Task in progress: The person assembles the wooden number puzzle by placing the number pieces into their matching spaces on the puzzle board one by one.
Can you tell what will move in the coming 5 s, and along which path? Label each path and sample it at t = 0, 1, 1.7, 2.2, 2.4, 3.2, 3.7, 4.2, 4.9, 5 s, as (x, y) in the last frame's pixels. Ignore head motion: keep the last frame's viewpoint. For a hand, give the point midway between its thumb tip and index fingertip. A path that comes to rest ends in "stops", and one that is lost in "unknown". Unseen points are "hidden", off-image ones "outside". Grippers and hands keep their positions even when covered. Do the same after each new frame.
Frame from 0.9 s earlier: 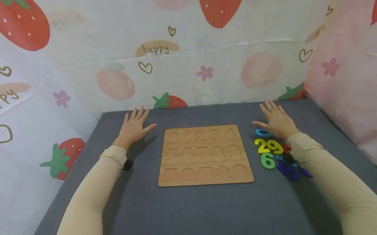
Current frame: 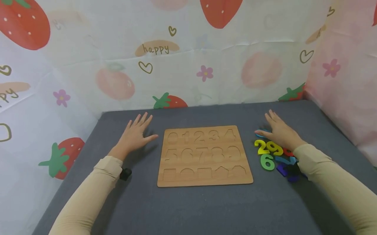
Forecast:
blue wooden number 0: (261, 134) (261, 134) (263, 133) (259, 132) (257, 131) (254, 129) (233, 125) (211, 127) (186, 132) (184, 133)
right hand: (253, 123) (255, 127) (259, 132) (254, 129) (252, 128) (247, 128) (228, 124) (206, 126) (183, 131) (181, 132)

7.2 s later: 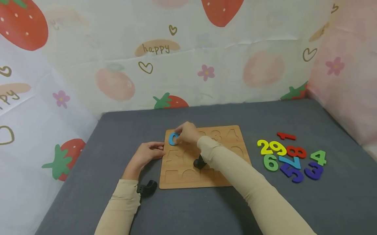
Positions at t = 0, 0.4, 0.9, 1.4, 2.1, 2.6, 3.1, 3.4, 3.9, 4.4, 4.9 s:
red wooden number 1: (286, 136) (286, 136) (286, 136) (286, 136) (286, 136) (285, 136) (279, 136) (279, 136) (277, 136) (266, 130) (231, 127)
right hand: (173, 135) (186, 125) (228, 117) (256, 121) (277, 133) (281, 134) (271, 135) (269, 134) (268, 135) (257, 129) (226, 126)

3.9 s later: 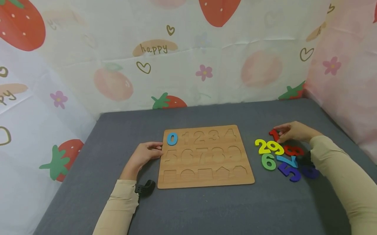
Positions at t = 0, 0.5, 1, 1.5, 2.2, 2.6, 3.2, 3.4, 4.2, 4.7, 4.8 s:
red wooden number 1: (275, 135) (264, 130) (229, 127) (203, 130) (189, 135) (186, 136) stops
right hand: (265, 134) (255, 129) (224, 126) (200, 129) (186, 134) (184, 135) (184, 136) (184, 136) (226, 128) (244, 135) (246, 136)

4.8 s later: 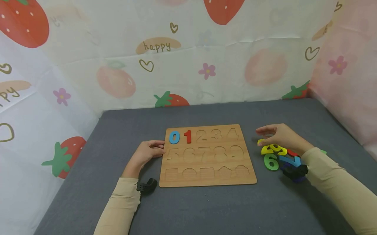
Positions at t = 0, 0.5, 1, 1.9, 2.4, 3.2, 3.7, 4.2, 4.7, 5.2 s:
yellow wooden number 2: (265, 147) (265, 146) (264, 147) (257, 139) (227, 134) (203, 134) stops
right hand: (249, 136) (254, 140) (255, 142) (247, 138) (222, 133) (199, 133) (197, 134) (197, 135) (202, 130) (234, 125)

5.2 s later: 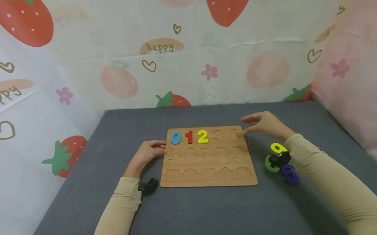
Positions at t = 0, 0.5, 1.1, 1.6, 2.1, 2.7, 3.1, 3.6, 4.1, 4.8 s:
yellow wooden number 9: (279, 149) (279, 149) (279, 149) (280, 150) (277, 148) (271, 145) (255, 147) (242, 153) (238, 153) (239, 154)
right hand: (235, 126) (256, 135) (268, 143) (269, 147) (267, 145) (260, 142) (246, 144) (234, 150) (230, 150) (250, 142)

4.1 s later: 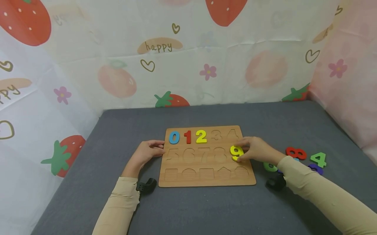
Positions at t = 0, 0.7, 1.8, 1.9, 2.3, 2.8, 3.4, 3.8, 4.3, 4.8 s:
red wooden number 8: (296, 153) (296, 153) (296, 153) (296, 153) (284, 150) (280, 148) (245, 145) (230, 148) (223, 152) (220, 154)
right hand: (229, 149) (248, 142) (292, 150) (290, 150) (274, 145) (269, 145) (238, 143) (224, 146) (217, 150) (215, 151)

